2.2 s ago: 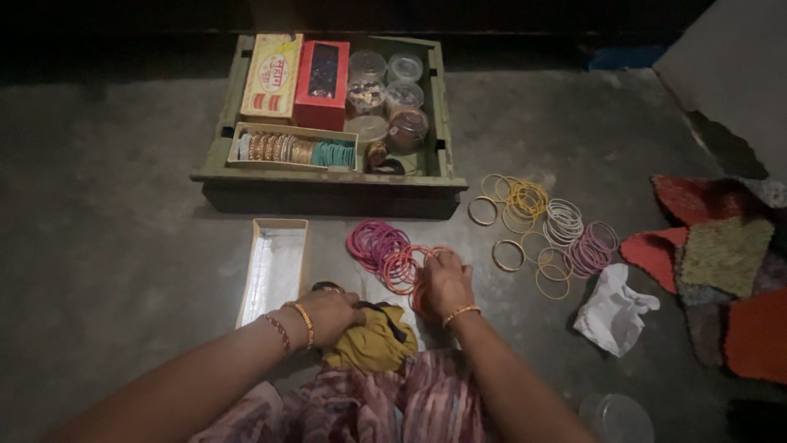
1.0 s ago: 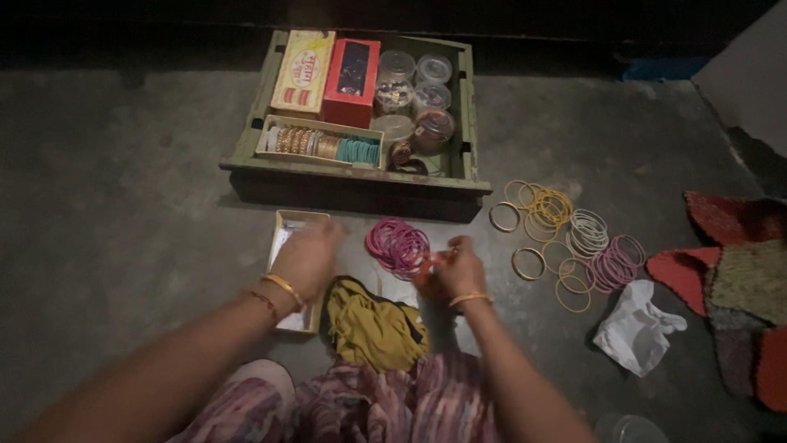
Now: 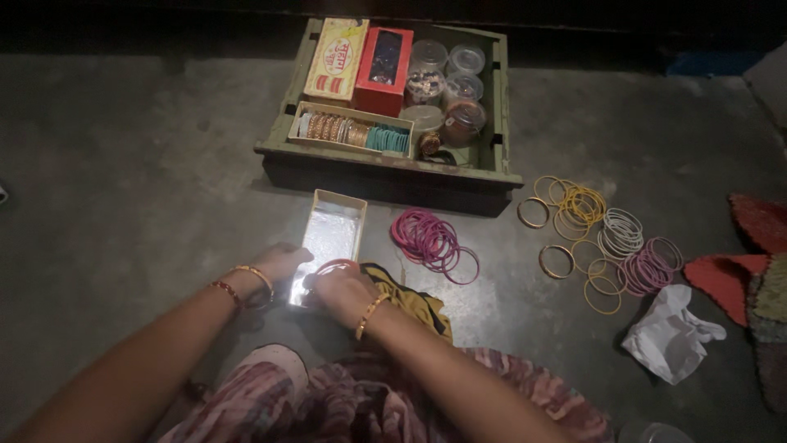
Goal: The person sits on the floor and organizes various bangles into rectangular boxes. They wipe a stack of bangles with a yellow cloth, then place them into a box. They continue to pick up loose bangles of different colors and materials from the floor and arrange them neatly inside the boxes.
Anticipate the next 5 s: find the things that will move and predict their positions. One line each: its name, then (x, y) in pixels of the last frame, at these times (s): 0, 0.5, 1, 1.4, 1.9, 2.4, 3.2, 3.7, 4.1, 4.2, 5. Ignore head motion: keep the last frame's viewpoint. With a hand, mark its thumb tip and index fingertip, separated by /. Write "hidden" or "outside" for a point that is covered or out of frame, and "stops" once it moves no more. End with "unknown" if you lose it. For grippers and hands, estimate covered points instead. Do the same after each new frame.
open yellow cardboard box with silver lining: (328, 249) (321, 248) (330, 255) (333, 256) (332, 256) (341, 253) (352, 251) (357, 252) (347, 250) (352, 247) (357, 241)
bunch of orange bangles: (337, 269) (318, 300) (335, 299) (336, 300) (335, 299) (342, 296) (347, 297) (351, 305) (343, 304) (348, 301) (356, 299)
bunch of magenta and purple bangles: (425, 237) (425, 237) (425, 237) (413, 228) (406, 224) (428, 232) (459, 240) (393, 240) (491, 228) (465, 266) (469, 257)
left hand: (308, 257)/(307, 261) (314, 256)/(310, 249) (320, 260)/(311, 248) (321, 261)/(312, 249) (321, 261)/(310, 250) (332, 257)/(321, 249) (338, 253)/(328, 240) (350, 236)/(337, 255) (343, 235)/(333, 263) (347, 234)/(337, 258) (351, 225)/(342, 242)
right hand: (311, 297)/(307, 287) (341, 275)/(335, 261) (450, 262)/(456, 261) (408, 247)/(432, 222) (399, 252)/(408, 211) (439, 255)/(427, 229) (459, 238)/(478, 204) (398, 256)/(407, 199) (471, 239)/(484, 213) (459, 258)/(464, 245) (441, 265)/(446, 244)

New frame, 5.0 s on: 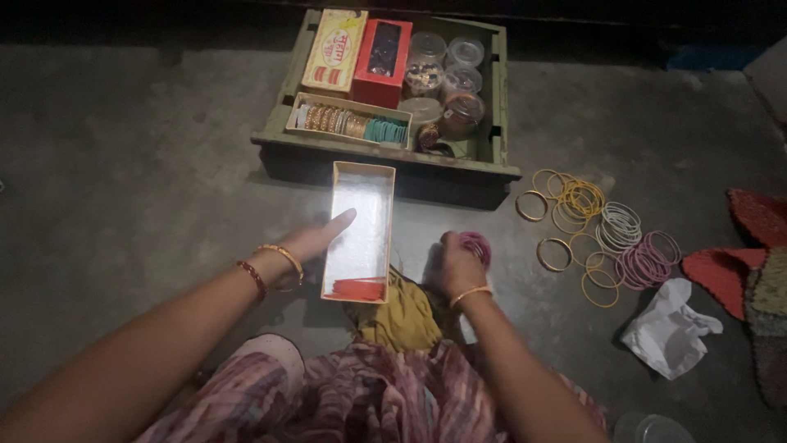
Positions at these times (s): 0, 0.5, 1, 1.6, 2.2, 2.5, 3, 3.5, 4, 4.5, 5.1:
open yellow cardboard box with silver lining: (359, 231) (372, 241) (377, 234) (380, 239) (384, 239) (393, 242) (404, 236) (392, 217) (406, 224) (410, 221) (427, 227)
bunch of orange bangles: (357, 289) (366, 296) (367, 293) (369, 295) (373, 298) (379, 301) (381, 299) (387, 282) (399, 282) (402, 281) (413, 293)
bunch of magenta and purple bangles: (471, 250) (404, 203) (367, 251) (373, 270) (378, 265) (388, 269) (385, 268) (391, 245) (403, 250) (406, 249) (422, 257)
bunch of light pink bangles: (648, 260) (648, 260) (648, 260) (648, 260) (648, 260) (648, 260) (648, 260) (648, 260) (648, 262) (651, 264) (637, 282)
left hand: (353, 216)/(344, 233) (370, 214)/(374, 220) (362, 212)/(374, 223) (365, 218)/(370, 222) (370, 213)/(372, 225) (382, 217)/(380, 232) (391, 214)/(384, 231) (386, 198)/(380, 208) (400, 201)/(391, 211) (405, 198)/(397, 206) (417, 205)/(399, 215)
right hand: (443, 258)/(448, 238) (398, 226)/(395, 174) (365, 268)/(348, 215) (376, 256)/(352, 214) (403, 269)/(365, 219) (404, 255)/(383, 208) (396, 254)/(393, 218) (606, 258)/(614, 244) (624, 292)/(647, 259) (628, 284)/(645, 259) (632, 277)/(648, 268)

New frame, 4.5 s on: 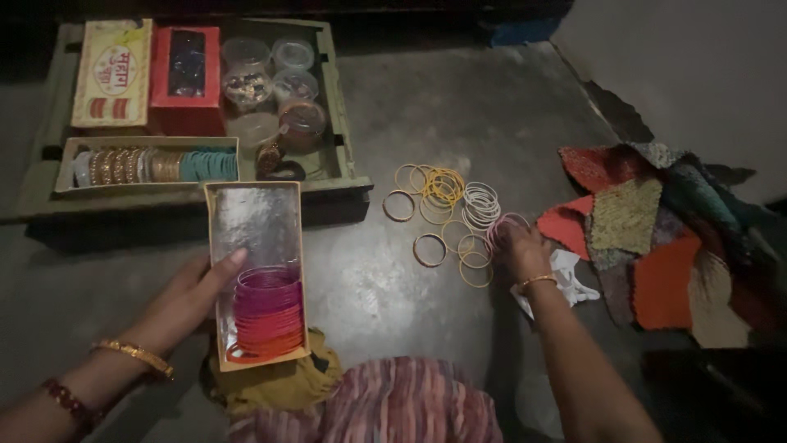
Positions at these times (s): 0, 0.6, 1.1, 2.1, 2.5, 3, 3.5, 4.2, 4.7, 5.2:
open yellow cardboard box with silver lining: (258, 273) (277, 276) (292, 294) (282, 295) (277, 295) (273, 295) (282, 289) (263, 304) (256, 305) (270, 288)
bunch of orange bangles: (267, 346) (282, 356) (288, 369) (280, 369) (274, 371) (270, 366) (281, 367) (267, 377) (259, 380) (269, 366)
bunch of magenta and purple bangles: (268, 302) (284, 310) (295, 328) (283, 329) (278, 334) (276, 330) (284, 328) (267, 335) (259, 336) (271, 329)
bunch of light pink bangles: (507, 234) (499, 257) (267, 298) (219, 347) (268, 305) (271, 283) (269, 292) (226, 334) (212, 338) (242, 315)
bunch of white bangles: (480, 207) (480, 207) (480, 207) (480, 207) (480, 207) (482, 194) (492, 224) (250, 248) (235, 288) (263, 269)
left hand: (237, 254)/(241, 257) (251, 261)/(245, 269) (275, 268)/(263, 296) (257, 280)/(268, 301) (246, 283)/(253, 292) (244, 280)/(250, 292) (249, 276)/(257, 285) (239, 288)/(248, 306) (229, 289)/(237, 297) (242, 280)/(252, 292)
right hand: (497, 253)/(503, 227) (496, 249)/(507, 236) (325, 266)/(326, 199) (273, 315)/(243, 267) (418, 245)/(414, 218) (492, 219)/(487, 199) (489, 226)/(498, 228) (275, 268)/(271, 245) (258, 296)/(245, 266) (456, 226)/(450, 216)

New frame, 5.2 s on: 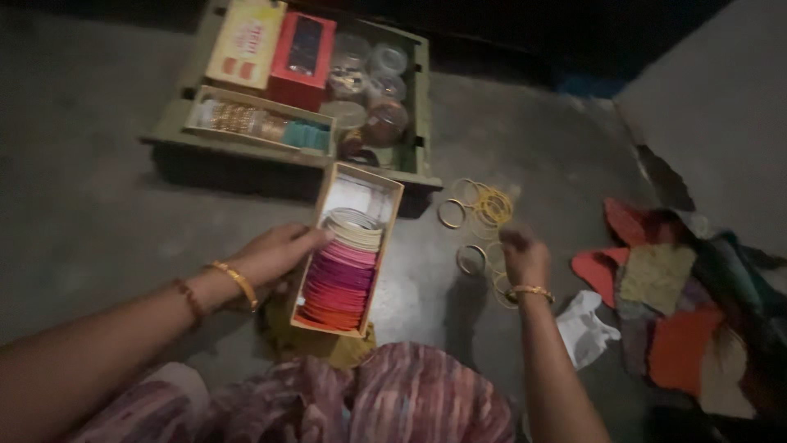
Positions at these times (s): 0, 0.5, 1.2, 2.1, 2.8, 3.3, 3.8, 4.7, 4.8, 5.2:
open yellow cardboard box with silver lining: (347, 249) (352, 255) (333, 253) (343, 255) (345, 255) (343, 252) (340, 253) (315, 242) (318, 240) (325, 235)
bunch of orange bangles: (331, 316) (335, 321) (318, 315) (328, 322) (329, 321) (326, 317) (326, 318) (302, 304) (304, 301) (314, 303)
bunch of magenta and purple bangles: (339, 284) (345, 289) (328, 285) (338, 289) (338, 287) (337, 285) (334, 285) (311, 270) (312, 269) (322, 268)
bunch of light pink bangles: (348, 256) (353, 261) (336, 257) (347, 259) (348, 258) (347, 256) (343, 256) (319, 244) (321, 242) (330, 237)
bunch of white bangles: (353, 229) (366, 229) (348, 214) (361, 218) (364, 219) (364, 220) (358, 218) (329, 193) (331, 190) (337, 192)
bunch of thin yellow bangles: (492, 207) (492, 207) (492, 202) (489, 249) (516, 266) (483, 282) (480, 278) (463, 200) (456, 211) (460, 228)
thick gold metal bangle: (451, 213) (451, 213) (451, 213) (451, 213) (451, 213) (451, 213) (451, 213) (451, 213) (449, 221) (435, 235)
left hand: (329, 235)/(327, 250) (335, 237)/(329, 249) (318, 232)/(310, 249) (331, 232)/(321, 244) (333, 232)/(323, 243) (332, 230)/(316, 238) (325, 231)/(317, 244) (299, 219)/(294, 233) (298, 213)/(294, 226) (303, 209)/(297, 225)
right hand: (504, 243)/(500, 233) (512, 279)/(512, 269) (503, 210)/(505, 194) (502, 250)/(507, 239) (530, 263)/(538, 257) (495, 266)/(496, 259) (486, 265)/(483, 255) (476, 194)/(481, 187) (471, 198)/(476, 190) (471, 223)/(481, 219)

